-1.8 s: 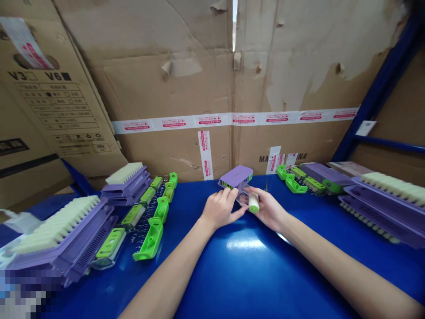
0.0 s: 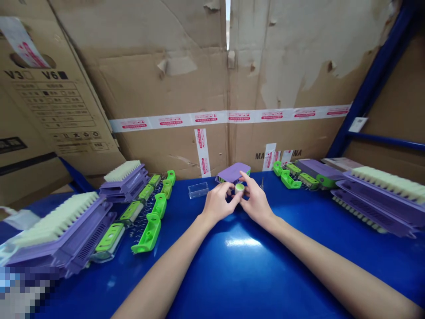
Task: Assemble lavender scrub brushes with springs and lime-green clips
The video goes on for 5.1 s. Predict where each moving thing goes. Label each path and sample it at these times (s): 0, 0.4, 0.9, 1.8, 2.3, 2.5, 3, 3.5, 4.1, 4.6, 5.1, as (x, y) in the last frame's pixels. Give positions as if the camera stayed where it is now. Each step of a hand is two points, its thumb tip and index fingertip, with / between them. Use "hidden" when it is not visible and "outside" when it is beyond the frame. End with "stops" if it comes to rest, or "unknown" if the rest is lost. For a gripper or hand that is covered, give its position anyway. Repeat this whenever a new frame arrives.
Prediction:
lavender scrub brush with green clip: (234, 172) (234, 172) (233, 173) (236, 186) (238, 186) stops
white roller with green ends: (239, 189) (234, 189) (222, 183) (213, 181) (211, 179) (213, 182) (216, 186) stops
left hand: (239, 193)/(236, 190) (236, 193)/(234, 192) (226, 182)/(223, 185) (213, 176)/(216, 182) (216, 177)/(215, 177) (216, 178)/(216, 178) (221, 179)/(216, 177) (223, 185)/(216, 180) (221, 187)/(216, 181) (221, 188)/(218, 183) (220, 187)/(220, 179)
right hand: (237, 193)/(238, 171) (236, 195)/(232, 171) (244, 193)/(237, 168) (240, 189)/(240, 174) (246, 186)/(247, 176) (248, 184)/(249, 176) (249, 181)/(249, 176) (248, 184)/(250, 171) stops

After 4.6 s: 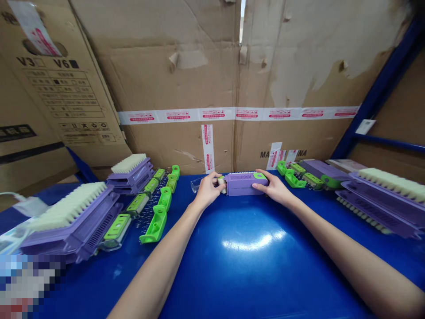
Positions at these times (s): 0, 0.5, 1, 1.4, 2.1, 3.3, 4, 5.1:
left hand: (227, 185)/(223, 179) (226, 184)/(226, 176) (226, 185)/(225, 179) (226, 186)/(226, 175) (231, 185)/(231, 175) (224, 173)/(227, 176) (228, 171)/(228, 177) (232, 180)/(222, 187)

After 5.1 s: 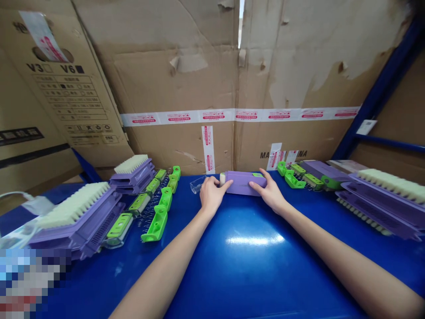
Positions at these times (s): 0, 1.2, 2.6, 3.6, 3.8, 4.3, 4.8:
lavender scrub brush with green clip: (244, 183) (242, 185) hidden (239, 186) (240, 185) (239, 188) (238, 192)
clear plastic cover: (197, 185) (206, 178) (212, 179) (216, 181) (218, 181) hidden hidden
left hand: (232, 181)/(221, 187) (212, 176)/(206, 176) (214, 169)/(218, 174) (218, 173)/(220, 174) (219, 175)/(220, 172) (217, 177)/(219, 175) (218, 178)/(219, 177)

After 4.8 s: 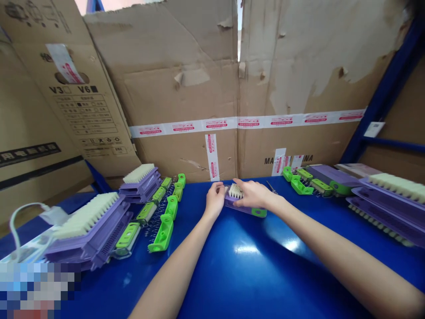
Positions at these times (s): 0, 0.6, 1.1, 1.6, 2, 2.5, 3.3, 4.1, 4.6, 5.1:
lavender scrub brush with green clip: (243, 200) (315, 165) (334, 166) (333, 168) (330, 174) stops
left hand: (222, 185)/(224, 184) (223, 184)/(224, 186) (224, 184)/(225, 187) (228, 185)/(229, 188) (242, 196)/(240, 203) (234, 189)/(234, 201) (237, 190)/(234, 203) (239, 192)/(236, 204) (239, 192)/(237, 204) (241, 196)/(239, 204)
right hand: (235, 205)/(234, 181) (297, 157)/(310, 142) (314, 157)/(333, 152) (311, 155)/(332, 151) (247, 199)/(243, 191) (250, 210)/(242, 205) (249, 210)/(244, 204) (245, 224)/(258, 226) (242, 232)/(256, 235) (243, 219)/(238, 208)

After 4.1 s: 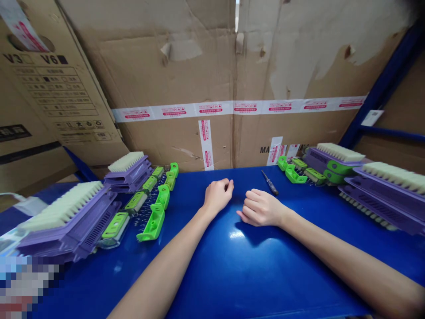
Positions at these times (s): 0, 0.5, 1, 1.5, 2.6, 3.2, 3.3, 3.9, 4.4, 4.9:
lavender scrub brush without clip: (392, 183) (392, 183) (392, 183) (392, 183) (392, 183) (392, 183) (392, 183) (392, 183) (323, 187) (275, 191)
left hand: (232, 181)/(229, 193) (233, 181)/(231, 193) (234, 185)/(232, 193) (231, 189)/(226, 189) (217, 184)/(212, 189) stops
right hand: (237, 212)/(250, 214) (234, 220)/(248, 223) (236, 207)/(231, 197) (240, 200)/(234, 191) (241, 199)/(235, 193) (242, 199)/(235, 193) (241, 199)/(235, 193) (314, 153)/(317, 145) unknown

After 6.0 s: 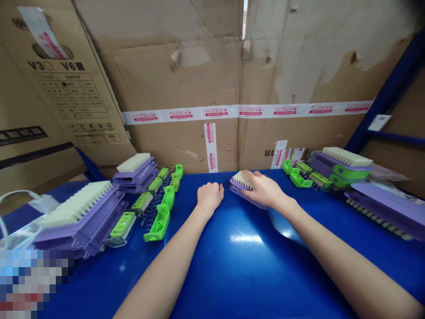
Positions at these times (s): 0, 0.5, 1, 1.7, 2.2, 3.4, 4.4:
lavender scrub brush without clip: (248, 190) (235, 189) (233, 188) (223, 180) stops
lime-green clip: (301, 180) (301, 180) (301, 180) (301, 180) (301, 176) (300, 177) (260, 173)
left hand: (221, 185)/(216, 190) (236, 181)/(231, 179) (238, 192)/(232, 177) (222, 182)/(218, 171) stops
right hand: (243, 190)/(243, 173) (244, 175)/(244, 167) (243, 177)/(242, 171) (272, 172)/(274, 169) (283, 174)/(288, 174) (287, 180)/(289, 179) (258, 175)/(260, 175)

